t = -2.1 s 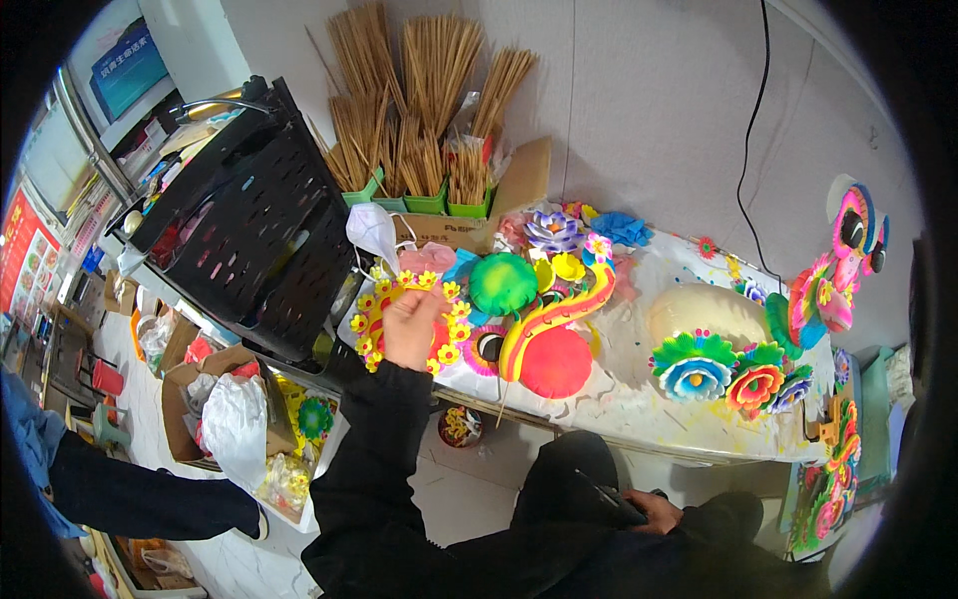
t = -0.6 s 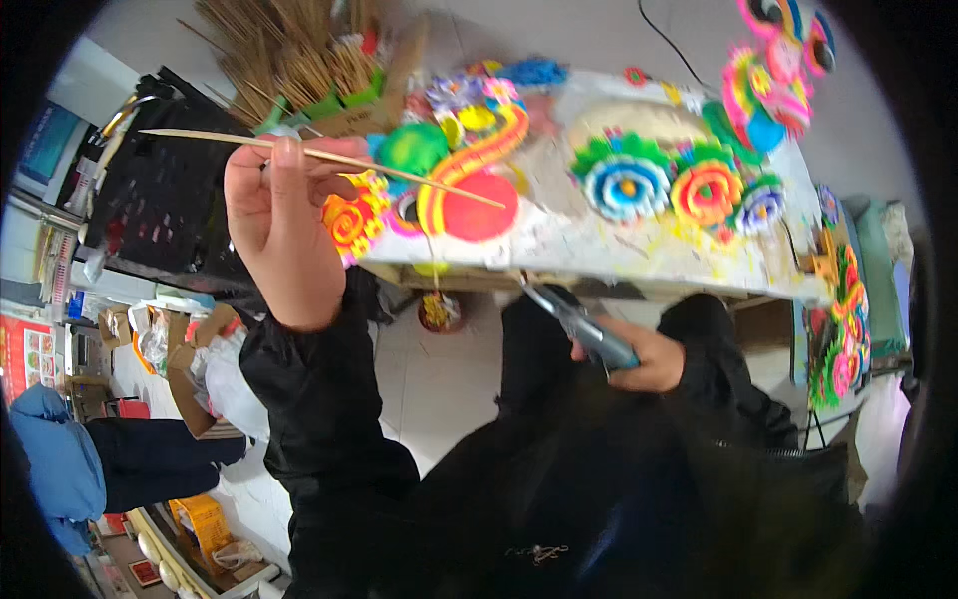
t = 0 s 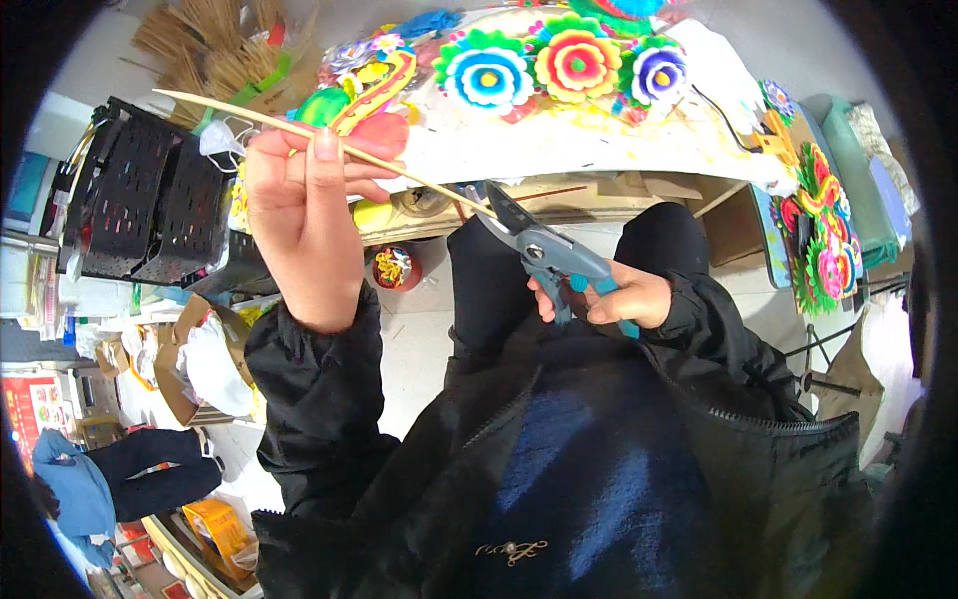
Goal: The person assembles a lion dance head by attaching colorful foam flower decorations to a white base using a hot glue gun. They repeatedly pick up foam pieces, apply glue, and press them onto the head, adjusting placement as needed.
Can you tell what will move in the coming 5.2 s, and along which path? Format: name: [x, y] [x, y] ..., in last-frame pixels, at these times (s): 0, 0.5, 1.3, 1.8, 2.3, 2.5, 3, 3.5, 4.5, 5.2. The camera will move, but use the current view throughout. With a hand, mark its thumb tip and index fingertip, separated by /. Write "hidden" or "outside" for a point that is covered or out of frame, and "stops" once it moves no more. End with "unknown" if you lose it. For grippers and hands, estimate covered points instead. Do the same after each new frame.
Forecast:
long bamboo skewer: [329, 142] [364, 123] [492, 60] [415, 121] [363, 169] [545, 163] [579, 201] [649, 133] stops
teal-handled pruning shears: [557, 258] [570, 275] [720, 196] [720, 53] [723, 66] stops
left hand: [322, 133]/[321, 138] [367, 101]/[360, 108] [508, 48]/[497, 39] [405, 96]/[401, 90] [366, 160]/[363, 157] [503, 162]/[497, 153] [516, 218]/[508, 197] [504, 216]/[500, 185] [479, 226]/[469, 245] [494, 226]/[486, 237]
right hand: [590, 323]/[533, 286] [594, 338]/[542, 305] [703, 224]/[695, 204] [701, 40]/[718, 71] [784, 62]/[787, 57] [668, 137]/[657, 114] [586, 179]/[575, 178] [708, 161]/[697, 159] [667, 228]/[672, 221] [816, 303]/[812, 304]

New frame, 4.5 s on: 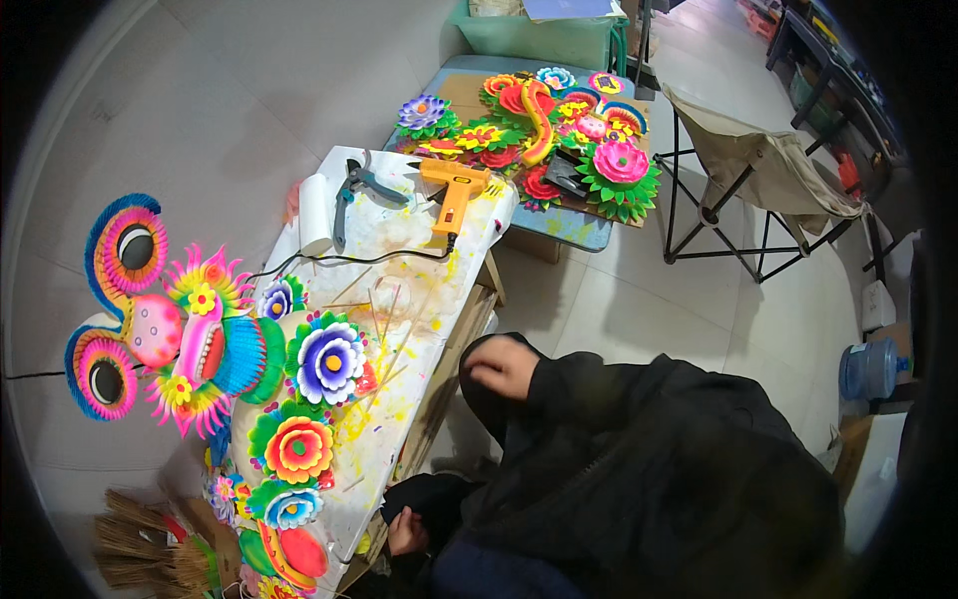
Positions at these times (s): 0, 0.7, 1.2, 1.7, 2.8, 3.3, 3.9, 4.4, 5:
large pink flower with green leaves: [618, 168] [618, 161] [526, 223] [366, 448] [386, 462] [386, 474] [380, 520] [341, 587] [329, 589]
left hand: [405, 505]/[416, 518] [411, 493]/[418, 500] [485, 399]/[386, 343] [415, 445]/[302, 433] [405, 461]/[375, 459] [402, 481]/[349, 485] [355, 542]/[359, 529] outside/[269, 597] [208, 555]/[207, 553]
right hand: [486, 367]/[483, 355] [640, 179]/[638, 181] [587, 259]/[587, 238] [465, 459]/[429, 434] [474, 422]/[445, 400] [468, 427]/[440, 409] [446, 460]/[429, 455] [410, 513]/[404, 510] [410, 518]/[405, 516]

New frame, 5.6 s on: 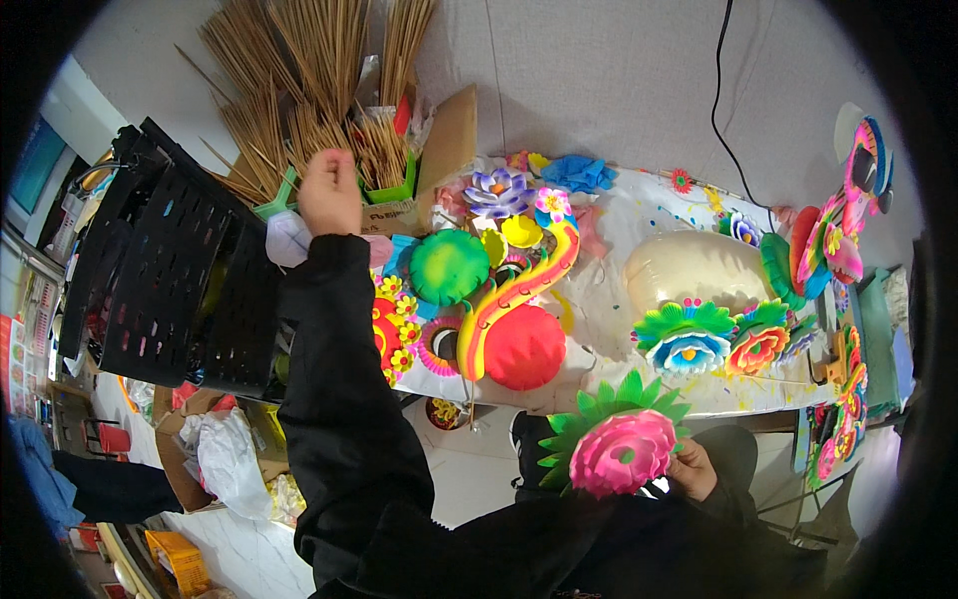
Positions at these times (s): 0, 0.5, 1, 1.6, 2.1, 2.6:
large pink flower with green leaves: [620, 445] [616, 445] [618, 443] [614, 440] [646, 467] [683, 500]
left hand: [344, 153]/[339, 156] [301, 150]/[301, 148] [333, 165]/[329, 169] [308, 156]/[303, 155] [474, 238]/[471, 235] [700, 447]/[699, 392]
right hand: [661, 462]/[655, 454] [660, 462]/[652, 452] [662, 461]/[652, 450] [660, 459]/[650, 450] [692, 446]/[675, 435] [737, 478]/[725, 470]

